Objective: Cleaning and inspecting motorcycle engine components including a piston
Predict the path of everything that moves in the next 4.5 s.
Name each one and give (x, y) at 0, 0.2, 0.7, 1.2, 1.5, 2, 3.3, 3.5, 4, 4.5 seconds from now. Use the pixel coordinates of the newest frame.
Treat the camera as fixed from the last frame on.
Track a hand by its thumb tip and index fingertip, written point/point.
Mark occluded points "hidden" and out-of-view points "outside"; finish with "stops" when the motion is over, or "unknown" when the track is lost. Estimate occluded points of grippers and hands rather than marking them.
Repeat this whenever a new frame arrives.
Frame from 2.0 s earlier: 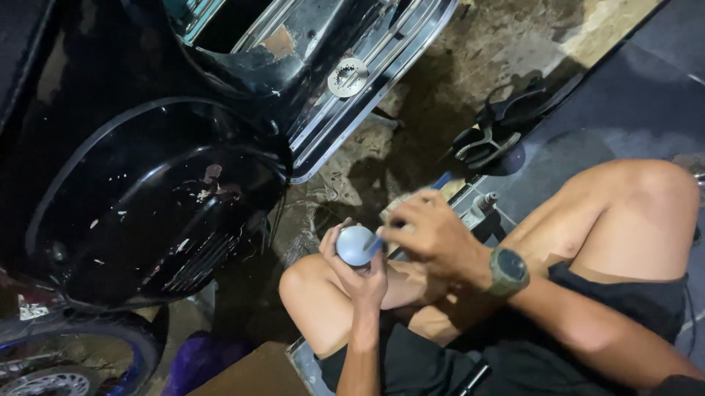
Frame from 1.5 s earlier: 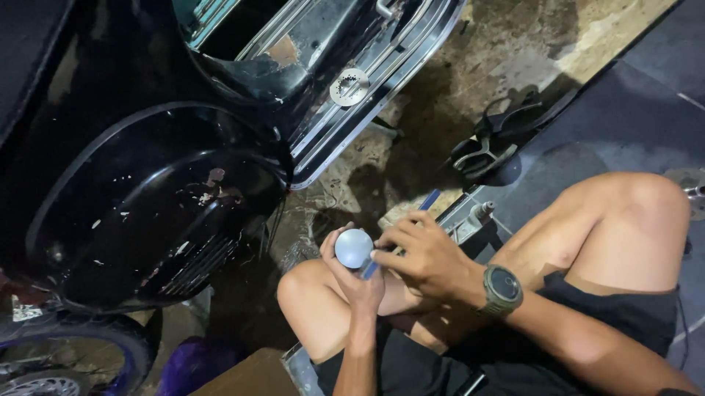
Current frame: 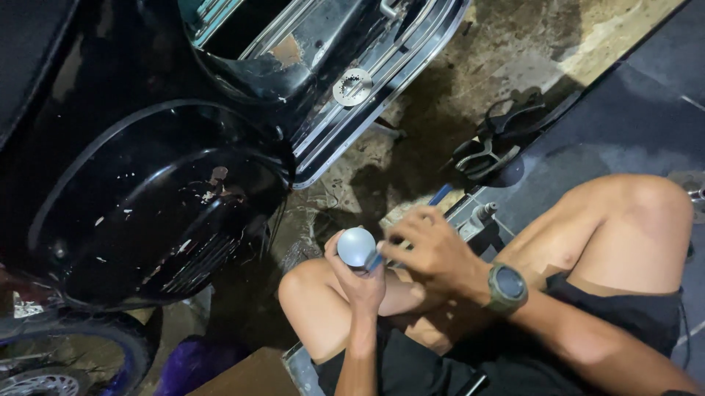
small blue-handled brush: (409, 227) (417, 211) (407, 230) (412, 224) (412, 226) (415, 219) (421, 215) (410, 230) (412, 237) (425, 238)
right hand: (405, 291)/(384, 249) (399, 242)/(391, 230) (386, 261)/(381, 254) (393, 251)/(387, 245) (399, 283)/(389, 246) (395, 265)/(387, 239) (400, 239)/(394, 232) (393, 258)/(382, 250) (390, 263)/(380, 256) (398, 248)/(401, 246)

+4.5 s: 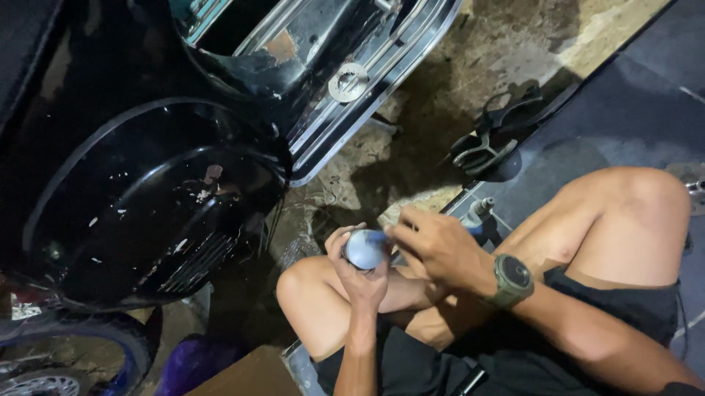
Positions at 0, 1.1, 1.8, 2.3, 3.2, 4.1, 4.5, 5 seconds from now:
small blue-handled brush: (422, 233) (413, 253) (418, 247) (421, 243) (420, 230) (422, 219) stops
left hand: (389, 242)/(350, 235) (382, 245)/(352, 236) (385, 244)/(355, 234) (394, 247)/(361, 234) (394, 251)/(368, 227) (387, 252)/(348, 228) (339, 254)/(328, 219) (335, 248)/(345, 227)
right hand: (395, 244)/(398, 241) (382, 271)/(390, 266) (383, 266)/(391, 263) (390, 265)/(394, 258) (392, 252)/(385, 244) (404, 224)/(396, 214) stops

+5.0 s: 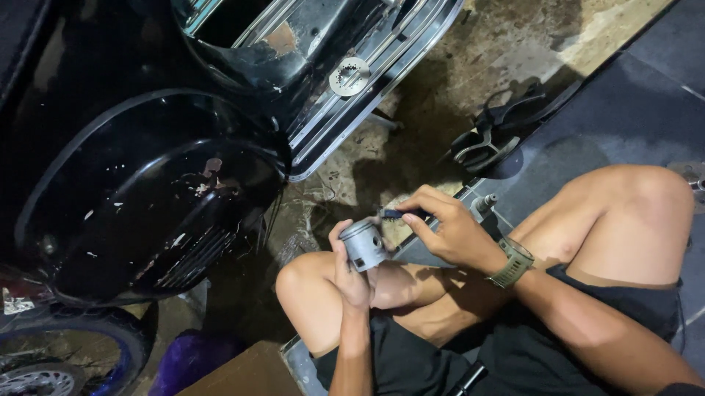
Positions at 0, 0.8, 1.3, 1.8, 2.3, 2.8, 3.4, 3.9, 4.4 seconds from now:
small blue-handled brush: (422, 216) (415, 225) (419, 215) (411, 227) (421, 213) (412, 227) (415, 225) (416, 221) (413, 227)
left hand: (336, 244)/(347, 222) (344, 246)/(363, 221) (339, 244)/(356, 220) (342, 243)/(356, 222) (343, 244)/(357, 221) (337, 241)/(359, 221) (338, 250)/(357, 224) (334, 243)/(354, 216) (338, 240)/(363, 214)
right hand: (403, 216)/(396, 211) (397, 247)/(389, 239) (404, 236)/(399, 228) (398, 252)/(391, 243) (407, 235)/(400, 226) (397, 244)/(390, 241) (399, 241)/(391, 237) (399, 234)/(395, 232) (397, 251)/(390, 242)

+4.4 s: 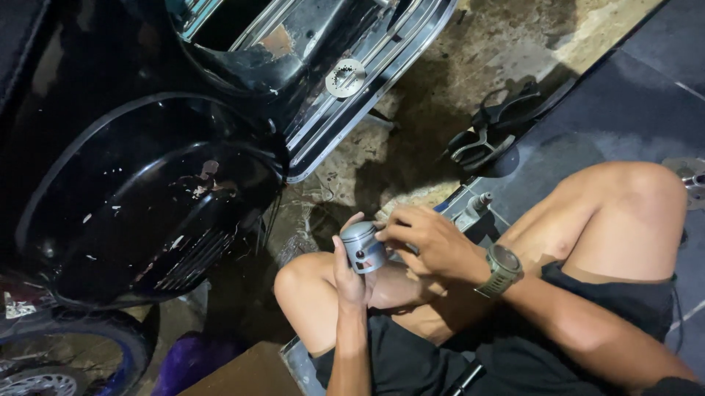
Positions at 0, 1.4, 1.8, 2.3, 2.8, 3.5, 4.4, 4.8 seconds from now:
small blue-handled brush: (409, 227) (404, 236) (399, 241) (413, 223) (402, 244) (403, 235) (397, 256) (401, 257)
left hand: (335, 240)/(360, 214) (330, 241)/(355, 216) (325, 240)/(357, 213) (323, 240)/(357, 213) (322, 240)/(355, 213) (325, 239)/(348, 215) stops
right hand: (394, 250)/(387, 242) (389, 259)/(382, 250) (387, 263)/(376, 260) (398, 245)/(395, 239) (380, 269)/(381, 266) (390, 261)/(384, 253) (374, 283)/(378, 276) (381, 263)/(379, 259)

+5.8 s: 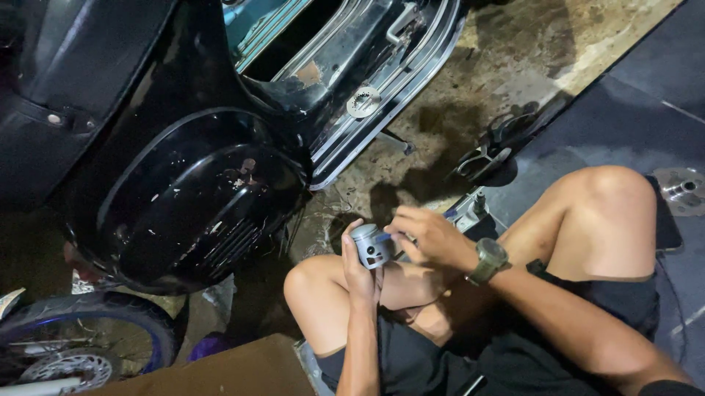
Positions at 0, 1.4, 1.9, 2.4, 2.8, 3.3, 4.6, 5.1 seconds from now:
small blue-handled brush: (414, 230) (403, 213) (412, 202) (407, 204) (401, 210) (399, 214) (403, 209) (397, 218)
left hand: (343, 239)/(357, 223) (335, 233)/(353, 216) (330, 233)/(357, 213) (341, 234)/(358, 216) stops
right hand: (393, 237)/(395, 236) (381, 224)/(381, 223) (391, 209)/(391, 207) (388, 211)/(387, 205) (383, 219)/(385, 217) (381, 230)/(382, 227) (392, 222)/(387, 219) (382, 233)/(382, 231)

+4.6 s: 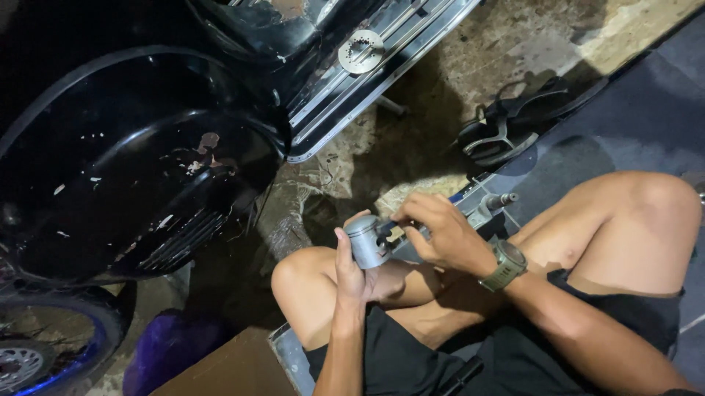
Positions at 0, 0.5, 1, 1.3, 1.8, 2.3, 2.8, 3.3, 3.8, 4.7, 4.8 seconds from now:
small blue-handled brush: (420, 213) (412, 225) (423, 212) (427, 208) (423, 218) (417, 229) (423, 222) (417, 227) (433, 211) (424, 211) (420, 222)
right hand: (404, 228)/(398, 223) (393, 243)/(392, 240) (403, 231)/(401, 226) (407, 210)/(401, 207) (398, 230)/(397, 225) (392, 236)/(394, 235) (403, 234)/(405, 233) (399, 255)/(390, 239) (410, 217)/(409, 215) (403, 224)/(400, 220) (398, 233)/(391, 230)

